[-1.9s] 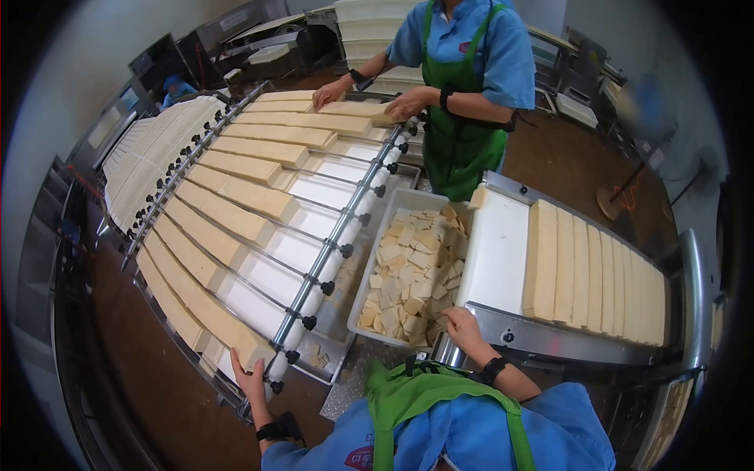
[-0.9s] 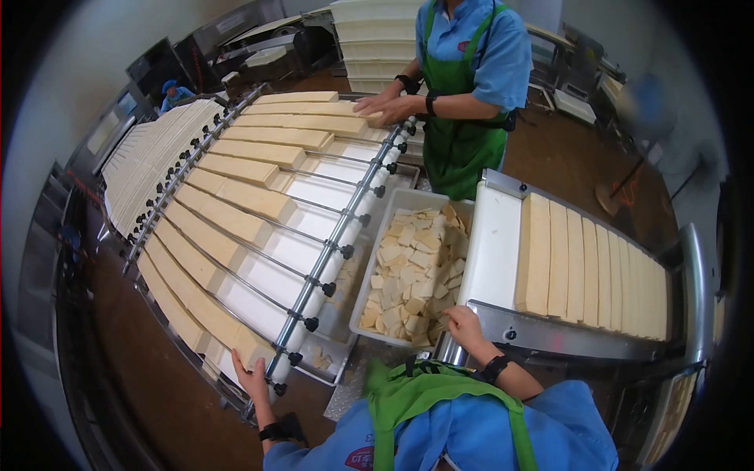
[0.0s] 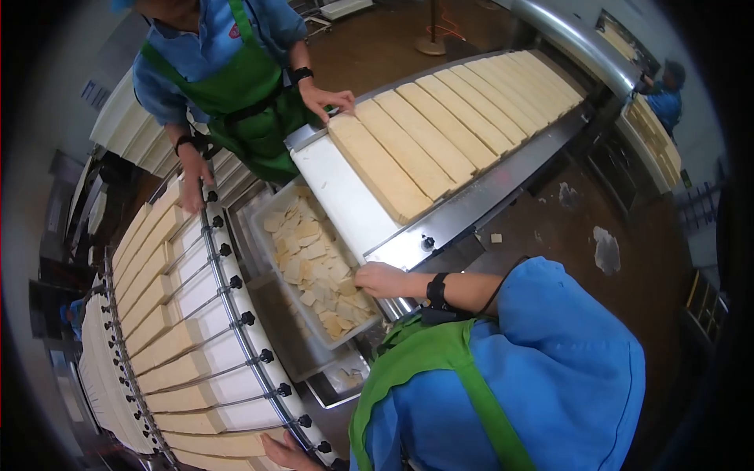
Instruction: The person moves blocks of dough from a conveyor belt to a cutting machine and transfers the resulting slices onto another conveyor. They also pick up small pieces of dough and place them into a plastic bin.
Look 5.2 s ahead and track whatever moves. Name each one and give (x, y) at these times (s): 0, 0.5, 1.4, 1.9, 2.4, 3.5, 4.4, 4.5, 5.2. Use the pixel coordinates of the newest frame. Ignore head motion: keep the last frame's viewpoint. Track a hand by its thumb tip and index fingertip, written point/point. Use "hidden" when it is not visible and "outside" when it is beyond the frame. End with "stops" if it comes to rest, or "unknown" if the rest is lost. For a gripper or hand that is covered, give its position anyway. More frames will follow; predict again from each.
long stack of dough strips: (405, 148) (405, 148) (398, 142) (398, 144) (342, 198) (214, 429) (228, 409) stops
long stack of dough strips: (426, 135) (426, 135) (426, 135) (426, 135) (426, 135) (426, 135) (400, 145) (400, 146) (347, 194)
left hand: (284, 428)/(260, 430) (282, 425)/(262, 425) (377, 195)/(365, 173) (364, 122)/(357, 111) (304, 214)/(287, 213) (260, 417)/(252, 410) (361, 168)/(351, 151) (369, 137)/(362, 122) (298, 192)/(282, 190)
right hand: (366, 288)/(359, 285) (371, 286)/(362, 282) (420, 197)/(430, 177) (422, 198)/(427, 174) (401, 204)/(392, 170) (273, 404)/(246, 401) (428, 196)/(443, 180) (427, 198)/(442, 179) (406, 204)/(400, 168)

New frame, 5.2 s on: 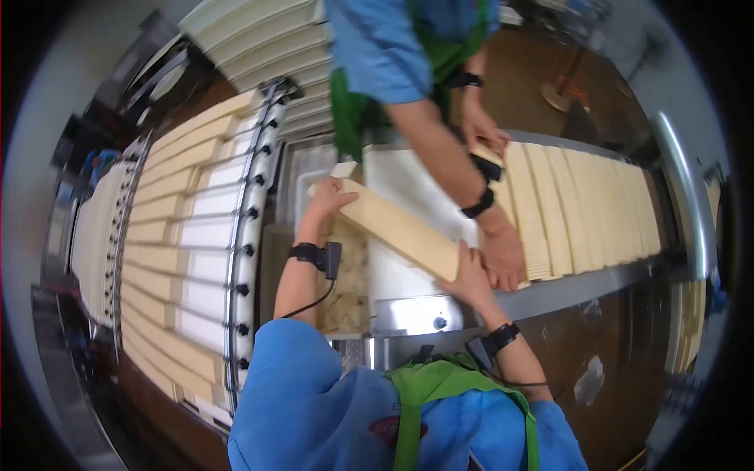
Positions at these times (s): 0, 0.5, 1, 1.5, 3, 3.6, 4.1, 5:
long stack of dough strips: (398, 230) (231, 321) (199, 332) (182, 331) (184, 328) (184, 328) (184, 328) hidden
long stack of dough strips: (525, 212) (525, 212) (525, 212) (525, 212) (486, 214) (355, 238) (230, 293) (178, 289)
small dough offcut: hidden hidden hidden hidden hidden hidden (216, 315) (309, 302)
left hand: (353, 195)/(339, 183) (171, 306)/(178, 305) (179, 314)/(172, 307) (213, 345)/(213, 334) (476, 167)/(472, 150) (287, 237)/(273, 233) (182, 284)/(182, 284) (219, 303)/(214, 301)
right hand: (445, 278)/(462, 241) (267, 331)/(264, 305) (214, 340)/(212, 323) (230, 335)/(223, 318) (496, 273)/(510, 265) (404, 273)/(414, 227) (219, 322)/(211, 291) (320, 294)/(322, 269)

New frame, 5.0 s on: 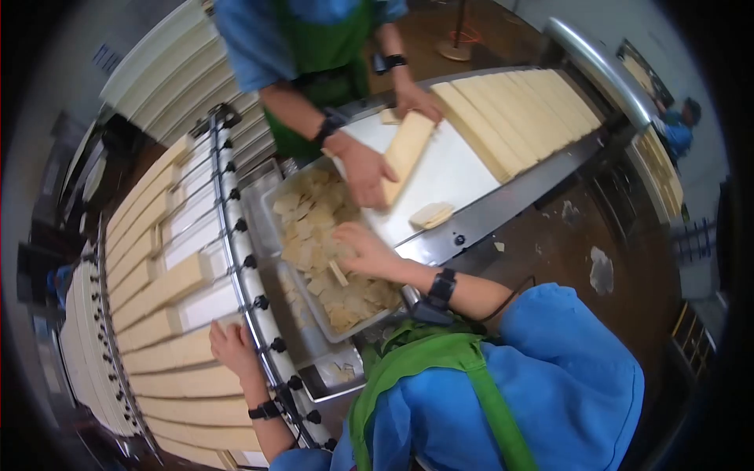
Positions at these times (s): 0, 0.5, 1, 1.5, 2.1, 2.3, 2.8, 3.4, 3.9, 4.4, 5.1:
long stack of dough strips: (469, 132) (466, 136) (462, 136) (431, 154) (268, 257) (241, 285) (193, 308) (176, 315) stops
long stack of dough strips: (507, 120) (507, 120) (507, 120) (507, 120) (507, 120) (507, 120) (507, 120) (507, 120) (477, 125) (475, 129) (384, 181)
small dough offcut: hidden hidden hidden hidden hidden (262, 265) (250, 281) hidden hidden hidden hidden
left hand: (243, 328)/(237, 329) (261, 307)/(252, 303) (442, 102)/(435, 91) (403, 132)/(387, 121) (189, 282)/(196, 285) (186, 302)/(187, 304) (234, 285)/(230, 280) (247, 260)/(243, 250) (481, 115)/(478, 100) (443, 97)/(437, 90) (335, 193)/(315, 197)
right hand: (346, 257)/(337, 232) (501, 176)/(512, 165) (491, 173)/(505, 157) (489, 180)/(492, 151) (318, 230)/(311, 190) (268, 250)/(251, 227) (255, 271)/(242, 255) (499, 180)/(501, 174) (496, 165)/(513, 156) (497, 167)/(513, 155) (442, 183)/(433, 147)

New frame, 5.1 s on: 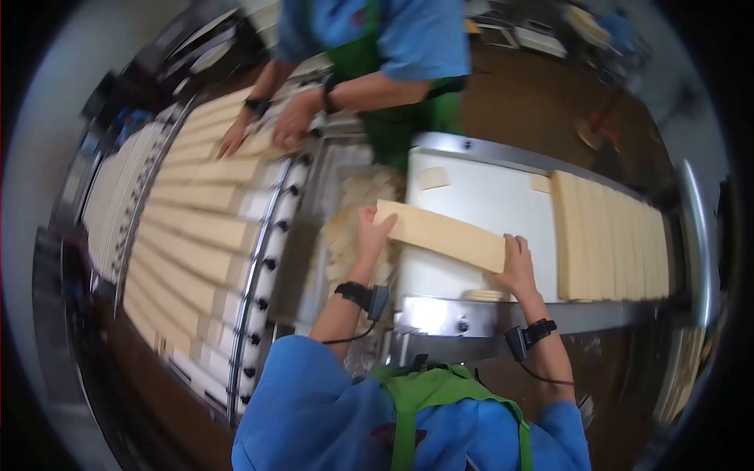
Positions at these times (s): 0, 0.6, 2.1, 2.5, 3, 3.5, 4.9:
long stack of dough strips: (442, 235) (189, 376) (174, 357) (174, 357) hidden hidden hidden
small dough offcut: hidden (223, 400) (326, 292) hidden hidden hidden hidden
left hand: (393, 218)/(374, 209) (150, 345)/(155, 344) (206, 316)/(197, 297) (271, 306)/(262, 286) (263, 301)/(259, 288) stops
right hand: (491, 271)/(505, 234) (221, 394)/(218, 381) (322, 307)/(323, 285) (373, 328)/(367, 319) stops

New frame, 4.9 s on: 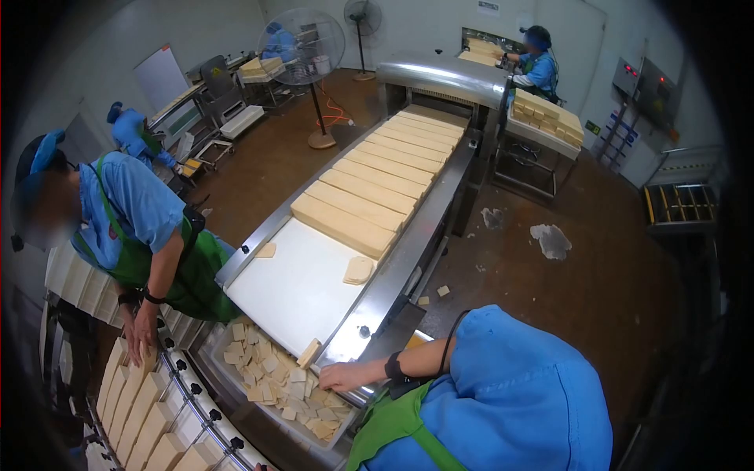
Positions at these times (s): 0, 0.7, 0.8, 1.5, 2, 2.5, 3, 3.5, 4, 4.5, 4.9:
long stack of dough strips: (342, 226) (342, 226) (342, 226) (342, 226) (342, 226) (342, 226) (329, 224) (329, 230) (293, 294) outside outside
left hand: (262, 462)/(255, 459) (265, 461)/(257, 460) (265, 461)/(257, 459) (271, 468)/(259, 464) (272, 467)/(261, 463) (273, 465)/(261, 461) (295, 287)/(283, 276) (297, 218)/(289, 213) (264, 313)/(248, 317) outside outside

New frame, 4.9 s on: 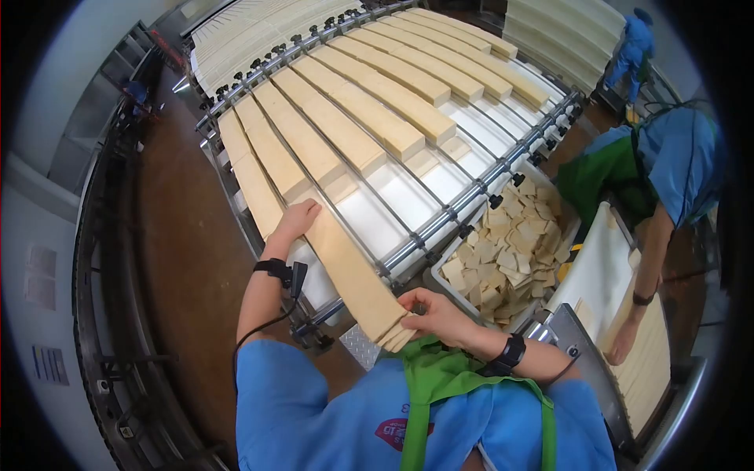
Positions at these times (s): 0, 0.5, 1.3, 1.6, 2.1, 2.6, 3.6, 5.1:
long stack of dough strips: (353, 273) (334, 250) (326, 241) (328, 240) (336, 242) (337, 239) stops
small dough offcut: (398, 336) (371, 311) (379, 305) (456, 287) hidden hidden hidden hidden
left hand: (319, 207)/(314, 207) (301, 198)/(291, 190) (375, 295)/(327, 264) (372, 294)/(330, 260) (371, 292)/(332, 260) (368, 289)/(332, 260) (366, 286)/(332, 260) (383, 284)/(386, 271)
right hand: (401, 322)/(397, 305) (377, 297)/(377, 283) (384, 292)/(376, 263) (464, 284)/(454, 258) (537, 309)/(539, 295) stops

